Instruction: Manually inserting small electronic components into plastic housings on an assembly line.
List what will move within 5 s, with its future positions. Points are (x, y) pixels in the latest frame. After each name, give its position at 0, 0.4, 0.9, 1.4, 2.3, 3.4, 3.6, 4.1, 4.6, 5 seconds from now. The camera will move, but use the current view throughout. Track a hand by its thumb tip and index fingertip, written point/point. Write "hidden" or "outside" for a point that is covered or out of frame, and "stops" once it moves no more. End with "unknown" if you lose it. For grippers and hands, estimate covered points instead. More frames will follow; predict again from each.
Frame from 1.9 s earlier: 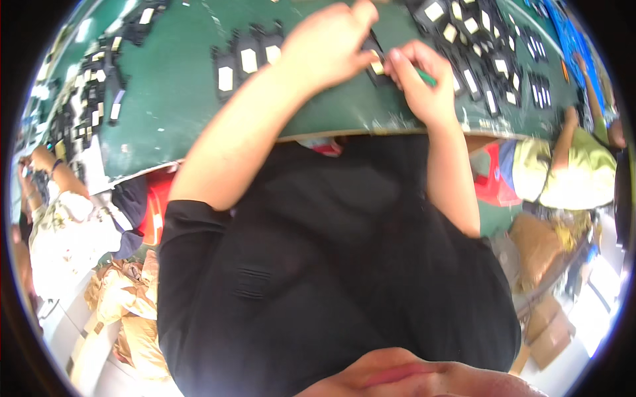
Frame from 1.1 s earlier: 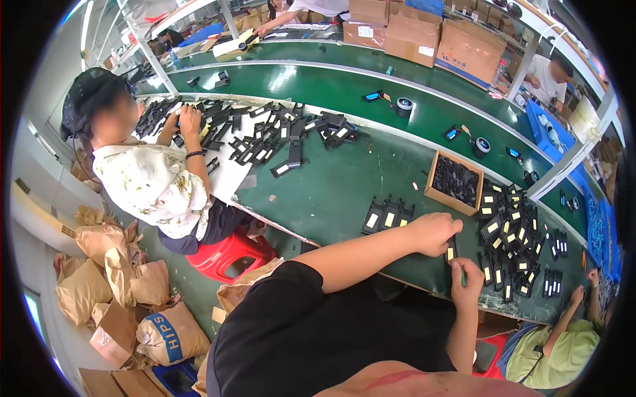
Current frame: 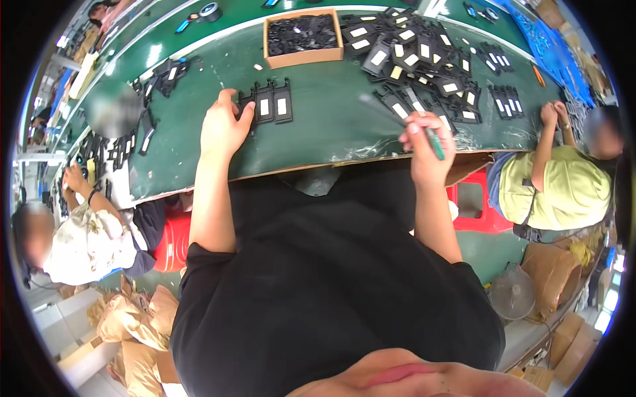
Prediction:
green-handled pick tool: (433, 142) (481, 99) (424, 98) (359, 115) (353, 109) (353, 109) (354, 108) (356, 107) (357, 106) (358, 99)
black plastic housing with label: (282, 103) (282, 103) (307, 103) (319, 108) (324, 109) (322, 108) stops
black plastic housing with label: (245, 105) (265, 115) hidden hidden hidden hidden hidden hidden hidden hidden
left hand: (250, 104)/(233, 94) (271, 89)/(263, 87) (301, 93)/(298, 78) (311, 98)/(303, 90) (308, 104)/(305, 94) (307, 103)/(300, 96) (306, 104)/(302, 94) (304, 104)/(299, 98) stops
right hand: (411, 126)/(415, 122) (475, 89)/(477, 86) (434, 88)/(408, 81) (333, 98)/(331, 105) (330, 98)/(331, 103) (331, 96)/(328, 103) (331, 97)/(329, 104) (332, 96)/(330, 103) (333, 95)/(329, 100) (331, 91)/(328, 98)

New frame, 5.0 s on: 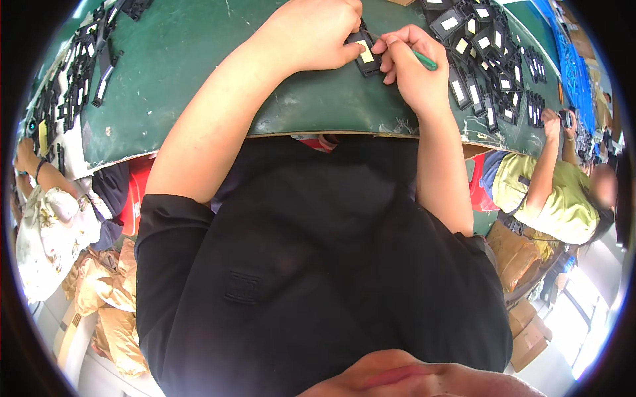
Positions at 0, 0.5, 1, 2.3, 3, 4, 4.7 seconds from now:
green-handled pick tool: (422, 60) (418, 66) (416, 65) (404, 60) (409, 126) hidden (415, 72)
black plastic housing with label: (365, 52) (364, 51) (365, 52) (360, 46) (392, 74) (509, 45) (509, 45)
black plastic housing with label: hidden hidden hidden (329, 47) (357, 50) (362, 55) (363, 57)
left hand: (356, 47)/(346, 37) (356, 41)/(350, 20) (362, 44)/(352, 22) (328, 27)/(351, 17) (351, 47)/(364, 19) (355, 48)/(354, 26) (357, 50)/(349, 32)
right hand: (389, 37)/(382, 44) (383, 44)/(377, 46) (382, 43)/(373, 43) (377, 45)/(371, 44) (400, 112)/(398, 101) (515, 61)/(516, 52) (390, 49)/(386, 52)

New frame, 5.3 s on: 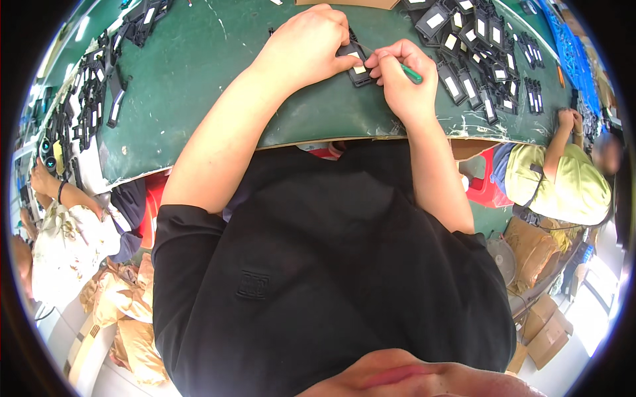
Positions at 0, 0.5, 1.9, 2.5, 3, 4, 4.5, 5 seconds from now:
green-handled pick tool: (408, 71) (407, 61) (407, 54) (406, 66) (406, 134) (501, 107) (426, 97) (424, 92)
black plastic housing with label: (357, 64) (357, 63) (356, 63) (360, 71) (390, 87) hidden hidden hidden
black plastic housing with label: hidden hidden hidden (283, 64) (339, 66) (364, 73) (368, 78) (370, 77)
left hand: (355, 59)/(340, 49) (352, 60)/(340, 47) (358, 57)/(345, 28) (296, 62)/(323, 10) (343, 64)/(363, 24) (355, 73)/(358, 48) (362, 78)/(358, 57) (366, 83)/(359, 64)
right hand: (381, 52)/(376, 58) (378, 46)/(371, 55) (373, 42)/(366, 51) (375, 60)/(374, 63) (397, 123)/(395, 106) (490, 68)/(476, 54) (396, 72)/(391, 70) (396, 65)/(392, 73)

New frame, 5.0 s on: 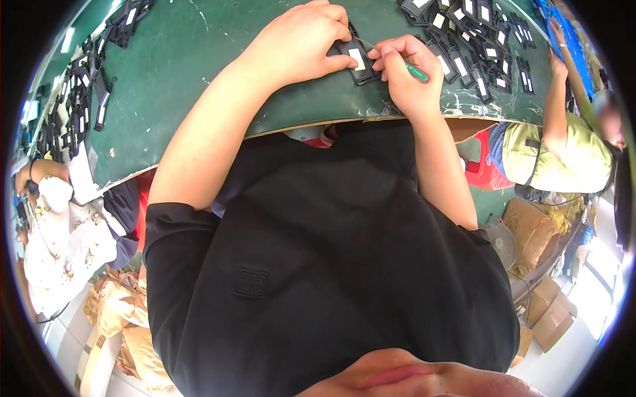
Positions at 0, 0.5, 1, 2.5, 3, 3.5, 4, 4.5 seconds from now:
green-handled pick tool: (414, 71) (417, 69) (415, 65) (399, 54) (390, 114) (491, 124) (505, 59) (381, 62)
black plastic housing with label: (357, 60) (357, 59) (358, 60) (355, 59) (376, 71) (496, 74) hidden hidden
left hand: (353, 65)/(345, 46) (351, 64)/(344, 46) (351, 64)/(343, 45) (352, 67)/(350, 37) (328, 19)/(339, 14) outside (152, 116)/(151, 107) (121, 82)/(105, 84)
right hand: (383, 45)/(379, 54) (388, 35)/(382, 58) (390, 33)/(376, 48) (367, 34)/(373, 55) (366, 103)/(378, 93) (483, 93)/(485, 95) (501, 41)/(505, 38) (356, 42)/(348, 42)

